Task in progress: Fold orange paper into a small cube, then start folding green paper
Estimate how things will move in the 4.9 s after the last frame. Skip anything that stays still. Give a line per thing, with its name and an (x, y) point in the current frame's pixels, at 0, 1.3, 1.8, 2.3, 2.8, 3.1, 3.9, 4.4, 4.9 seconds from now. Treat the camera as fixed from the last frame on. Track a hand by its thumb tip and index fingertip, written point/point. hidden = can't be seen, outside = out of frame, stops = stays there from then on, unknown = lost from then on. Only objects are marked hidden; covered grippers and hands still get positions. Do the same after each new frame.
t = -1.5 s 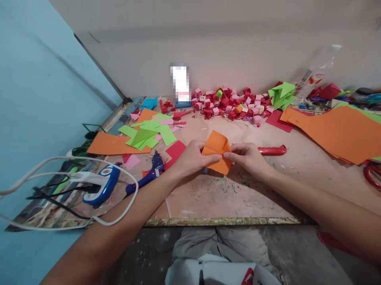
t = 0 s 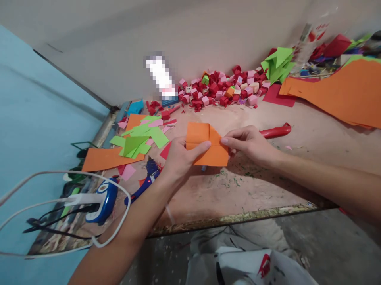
folded orange paper: (207, 144) (213, 152) (214, 153) (207, 146) (205, 144) (203, 142) (203, 141) (206, 144) (212, 154)
left hand: (214, 143)/(210, 142) (220, 153)/(220, 152) (220, 153)/(218, 153) (215, 147)/(213, 148) (214, 143)/(213, 144) (211, 142)/(211, 142) (210, 139)/(207, 139) (213, 142)/(210, 141) (218, 149)/(217, 148)

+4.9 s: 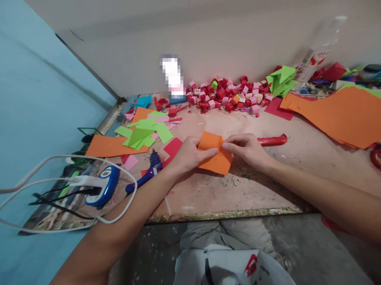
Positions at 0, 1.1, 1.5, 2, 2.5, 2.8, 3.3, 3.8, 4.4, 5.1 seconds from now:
folded orange paper: (214, 154) (219, 123) (214, 126) (210, 125) (209, 126) (212, 128) (214, 132) (216, 133) stops
left hand: (221, 149)/(220, 148) (201, 123)/(204, 126) (216, 138)/(209, 147) (210, 133)/(208, 137) (209, 135)/(208, 137) (212, 136)/(210, 139) (222, 146)/(218, 143) (224, 148)/(221, 145) (227, 150)/(223, 141) (223, 146)/(222, 146)
right hand: (221, 145)/(221, 151) (224, 140)/(226, 145) (220, 145)/(220, 153) (231, 145)/(223, 147) (228, 143)/(223, 149) (227, 143)/(220, 143) (225, 143)/(221, 147) (221, 147)/(221, 151) (220, 147)/(222, 152) (220, 152)/(224, 155)

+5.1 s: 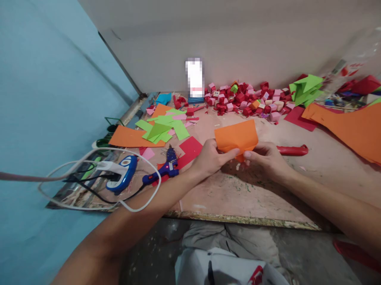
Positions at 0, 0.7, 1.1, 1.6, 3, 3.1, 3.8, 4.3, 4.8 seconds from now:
left hand: (244, 150)/(241, 150) (248, 153)/(243, 148) (248, 151)/(241, 150) (243, 151)/(239, 154) (238, 143)/(233, 147) (239, 144)/(234, 148) (243, 149)/(238, 151) (243, 151)/(241, 145) (241, 149)/(238, 144)
right hand: (241, 156)/(242, 159) (239, 155)/(240, 156) (243, 152)/(245, 161) (241, 149)/(245, 162) (235, 158)/(237, 166) (236, 157)/(238, 166) (239, 152)/(242, 162) (243, 147)/(249, 160) (246, 144)/(248, 159)

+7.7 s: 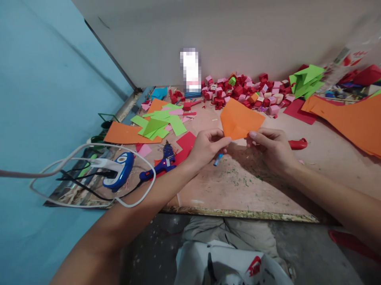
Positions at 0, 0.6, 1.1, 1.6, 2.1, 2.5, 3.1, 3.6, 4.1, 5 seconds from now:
folded orange paper: (240, 120) (239, 122) (234, 124) (233, 125) (237, 132) (238, 135) (237, 138) (235, 135) (230, 131) (228, 131)
left hand: (235, 138)/(228, 144) (237, 134)/(228, 143) (228, 131)/(226, 135) (225, 131)/(225, 135) (236, 139)/(233, 143) (246, 150)/(240, 147) (245, 153)/(239, 152) (240, 143)/(234, 149) (237, 140)/(233, 144) (237, 136)/(229, 143)
right hand: (247, 132)/(251, 145) (239, 140)/(243, 151) (261, 124)/(255, 138) (258, 136)/(248, 137) (252, 133)/(249, 146) (245, 135)/(246, 149) (243, 136)/(253, 155) (241, 140)/(245, 154) (237, 143)/(239, 155) (235, 148)/(236, 156)

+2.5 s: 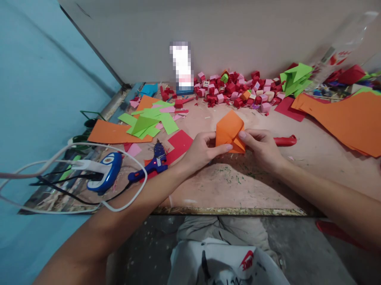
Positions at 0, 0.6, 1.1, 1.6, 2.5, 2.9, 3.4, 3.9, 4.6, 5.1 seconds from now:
folded orange paper: (230, 132) (229, 135) (227, 133) (222, 129) (220, 129) (223, 131) (223, 130) (220, 127) (224, 130) (225, 135)
left hand: (238, 148)/(232, 145) (237, 150)/(231, 150) (232, 141)/(227, 147) (229, 137)/(225, 142) (229, 134)/(222, 141) (231, 137)/(226, 143) (231, 138)/(227, 142) (229, 133)/(222, 138) (232, 139)/(226, 144) (234, 144)/(229, 148)
right hand: (237, 132)/(238, 147) (234, 133)/(245, 152) (233, 138)/(237, 151) (229, 141)/(231, 153) (226, 146)/(228, 154) (230, 141)/(234, 152) (231, 138)/(235, 152) (227, 145)/(229, 151) (229, 142)/(232, 152) (230, 141)/(234, 150)

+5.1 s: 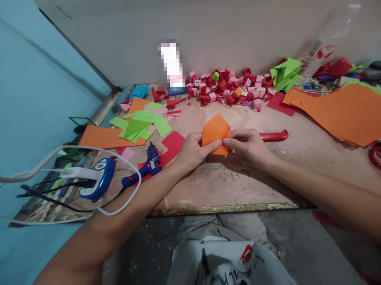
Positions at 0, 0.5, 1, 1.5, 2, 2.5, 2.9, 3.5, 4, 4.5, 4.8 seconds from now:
folded orange paper: (216, 134) (217, 136) (217, 136) (220, 134) (220, 142) (216, 145) (213, 152) (217, 140) stops
left hand: (225, 142)/(221, 146) (226, 143)/(221, 145) (226, 142)/(217, 151) (220, 132)/(219, 139) (220, 136)/(214, 135) (211, 134)/(214, 131) (217, 137)/(220, 133) (219, 133)/(214, 122) (223, 142)/(216, 131) (222, 138)/(218, 132) (225, 145)/(216, 128)
right hand: (220, 140)/(226, 148) (225, 134)/(226, 142) (225, 133)/(225, 138) (227, 130)/(227, 133) (225, 136)/(225, 137) (230, 127)/(226, 133) (219, 144)/(216, 153) (224, 132)/(221, 139) (224, 135)/(222, 137) (222, 136)/(221, 137) (222, 138)/(221, 139)

